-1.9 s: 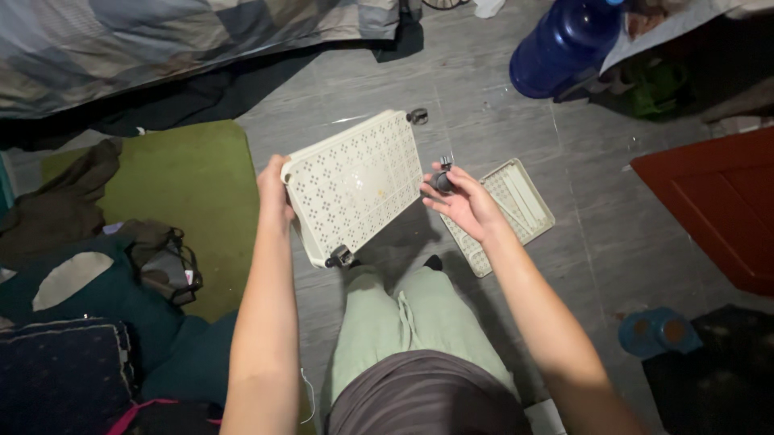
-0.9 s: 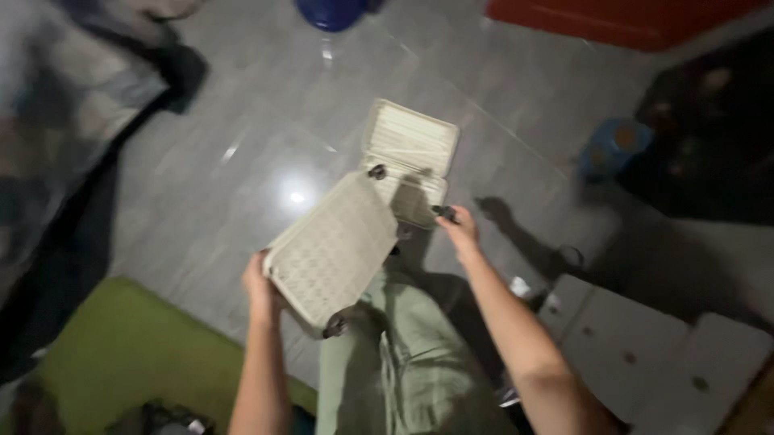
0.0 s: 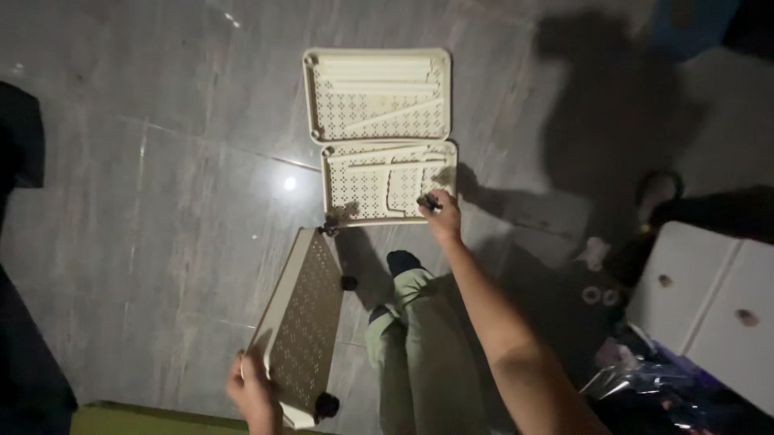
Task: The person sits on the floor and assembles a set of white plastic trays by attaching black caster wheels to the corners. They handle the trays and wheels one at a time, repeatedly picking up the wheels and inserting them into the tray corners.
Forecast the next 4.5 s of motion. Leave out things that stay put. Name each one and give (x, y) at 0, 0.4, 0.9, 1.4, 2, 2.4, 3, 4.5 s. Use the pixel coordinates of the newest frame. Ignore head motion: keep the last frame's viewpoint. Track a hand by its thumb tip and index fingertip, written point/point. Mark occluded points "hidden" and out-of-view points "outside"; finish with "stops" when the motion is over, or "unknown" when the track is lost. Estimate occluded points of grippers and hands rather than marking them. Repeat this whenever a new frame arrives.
white perforated plastic tray: (300, 324) (290, 317) (293, 313) (281, 359) outside outside outside outside
black caster wheel: (429, 202) (420, 190) (413, 177) (416, 199) stops
black caster wheel: (330, 226) (325, 233) (330, 218) (320, 217) outside outside outside (385, 374)
black caster wheel: (348, 283) (339, 280) (345, 270) (337, 272) outside outside outside outside
black caster wheel: (327, 405) (317, 398) (321, 398) outside outside outside hidden hidden
left hand: (249, 354)/(258, 358) (232, 350)/(241, 358) (242, 356)/(249, 358) outside outside outside outside outside
right hand: (420, 207)/(432, 192) (411, 196)/(423, 182) (410, 188)/(419, 172) (302, 200)/(314, 230) outside outside outside outside/(364, 405)

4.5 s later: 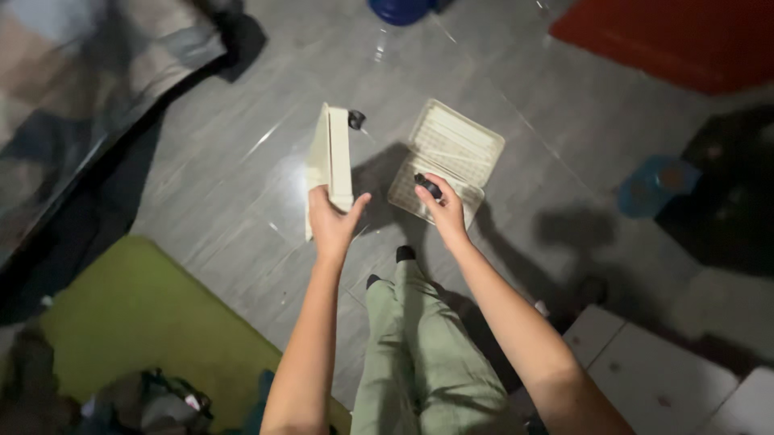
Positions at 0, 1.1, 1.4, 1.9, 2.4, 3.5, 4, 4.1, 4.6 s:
white perforated plastic tray: (329, 167) (354, 209) (345, 202) (341, 223) (290, 235) (231, 330) (273, 301) (275, 298) (320, 265)
black caster wheel: (428, 187) (437, 229) stops
black caster wheel: (356, 118) (403, 142) (408, 145) (368, 184) (259, 323) (273, 313) (298, 275) (303, 268) (390, 228)
black caster wheel: hidden hidden hidden hidden (305, 189) (233, 258) (282, 223) (286, 220) (352, 194)
left hand: (367, 197)/(332, 190) (390, 233)/(378, 227) (377, 223)/(365, 217) (332, 256)/(323, 249) (298, 283)/(272, 272) (214, 340)/(187, 347) (237, 309)/(218, 312) (238, 305)/(218, 306) (283, 266)/(262, 262)
right hand: (419, 190)/(424, 177) (431, 231)/(439, 224) (431, 227)/(435, 214) (379, 185)/(365, 204) (299, 268)/(299, 269) (326, 275)/(327, 260) (333, 255)/(332, 233) (336, 249)/(336, 226) (394, 225)/(398, 208)

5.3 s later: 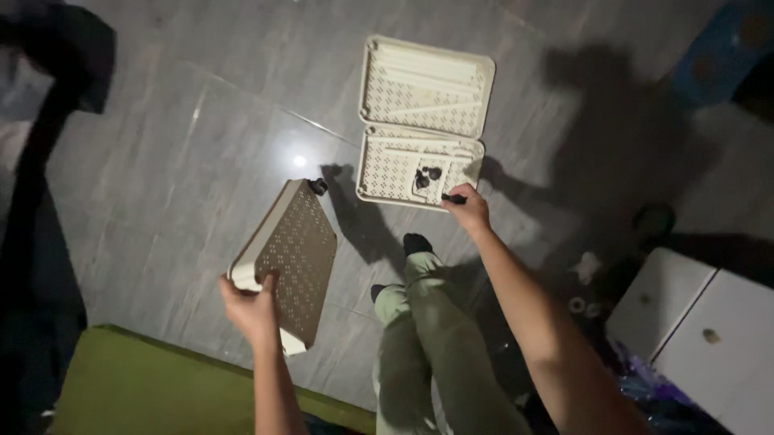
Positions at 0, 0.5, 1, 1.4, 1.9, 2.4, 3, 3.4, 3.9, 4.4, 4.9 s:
white perforated plastic tray: (288, 262) (300, 257) (293, 272) (242, 391) outside outside outside outside outside outside (185, 410)
black caster wheel: (455, 198) (431, 196) (426, 178) stops
black caster wheel: (318, 186) (333, 195) (325, 198) (319, 218) (189, 349) (207, 355) (231, 358) (246, 298) outside outside outside
left hand: (271, 273)/(245, 273) (290, 282)/(265, 275) (283, 306)/(259, 302) outside outside outside outside outside outside outside outside
right hand: (441, 203)/(452, 195) (421, 202)/(429, 193) (382, 197)/(386, 194) (303, 199)/(314, 223) (167, 349)/(176, 332) (215, 364)/(205, 345) (203, 356)/(223, 367) (226, 299)/(246, 298) outside outside outside

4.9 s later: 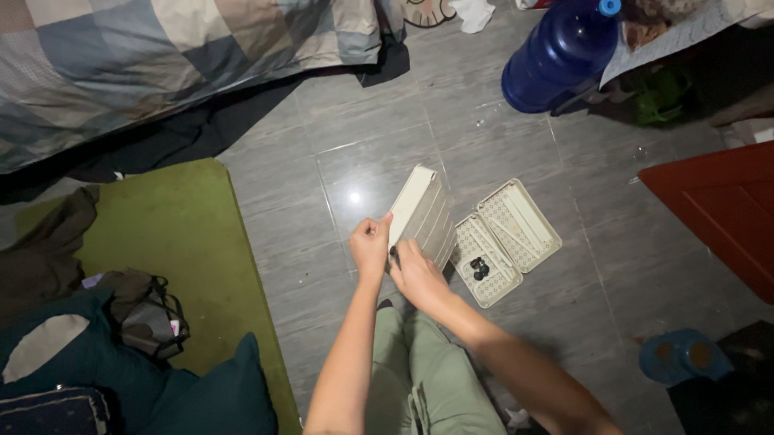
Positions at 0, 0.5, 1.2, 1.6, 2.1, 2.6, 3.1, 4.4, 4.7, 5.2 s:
white perforated plastic tray: (422, 221) (267, 203) (397, 220) (437, 231) (444, 213) (429, 205) stops
black caster wheel: (395, 255) (480, 264) (527, 286) (510, 293) (487, 289) (480, 288) (477, 280) (479, 261) stops
left hand: (385, 217)/(379, 236) (287, 218)/(285, 233) (421, 253)/(406, 252) (435, 259)/(434, 254) (411, 230)/(417, 231) (408, 219)/(413, 219) (457, 273)/(468, 253) (391, 253)/(384, 220) (377, 274)/(364, 245) (400, 296)/(386, 266)
right hand: (393, 265)/(399, 251) (480, 276)/(476, 272) (536, 289)/(531, 279) (521, 290)/(514, 289) (483, 283)/(493, 283) (478, 281)/(487, 282) (477, 275)/(488, 275) (429, 250)/(436, 224) (419, 274)/(419, 249) (405, 276)/(402, 252)

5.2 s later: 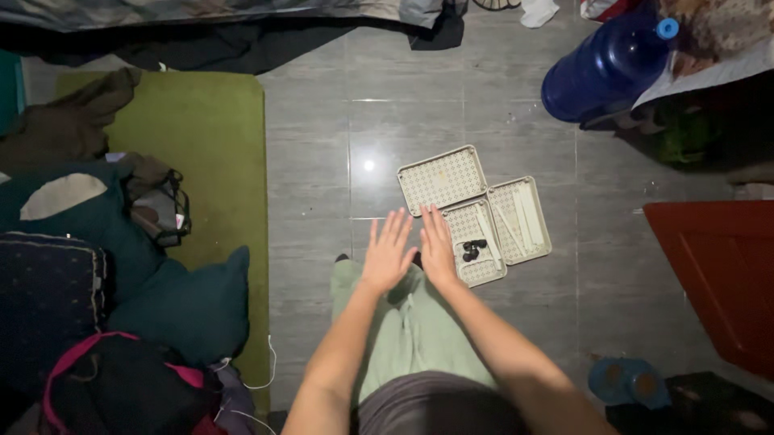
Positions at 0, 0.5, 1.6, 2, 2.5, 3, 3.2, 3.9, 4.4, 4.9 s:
left hand: (413, 252)/(407, 219) (386, 212)/(388, 213) (434, 163)/(459, 158) (470, 226)/(472, 200) (375, 193)/(400, 199) (407, 202)/(415, 207) (387, 247)/(388, 256) (387, 253)/(386, 245) (390, 236)/(393, 218) (386, 233)/(396, 222)
right hand: (422, 235)/(425, 211) (378, 244)/(380, 220) (458, 238)/(474, 235) (478, 226)/(444, 215) (365, 208)/(366, 185) (420, 321)/(441, 318) (411, 335)/(432, 329) (409, 273)/(436, 243) (436, 262)/(441, 237) (434, 251)/(430, 231)

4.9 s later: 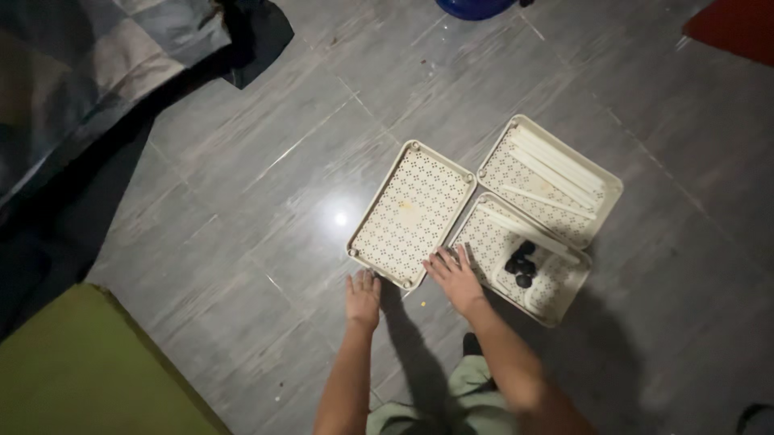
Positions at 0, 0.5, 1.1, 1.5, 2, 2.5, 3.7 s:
white perforated plastic tray: (411, 214) (407, 208) (396, 214) (304, 373) outside hidden hidden
left hand: (372, 301)/(375, 276) (380, 286)/(385, 269) (393, 280)/(405, 267) (333, 256)/(332, 253) (205, 282)/(233, 273) (244, 343)/(199, 306) outside/(186, 428)
right hand: (447, 284)/(424, 261) (432, 278)/(412, 260) (434, 278)/(423, 242) (415, 264)/(417, 213) (470, 235)/(490, 205) (545, 222)/(539, 192) (548, 278)/(538, 255)

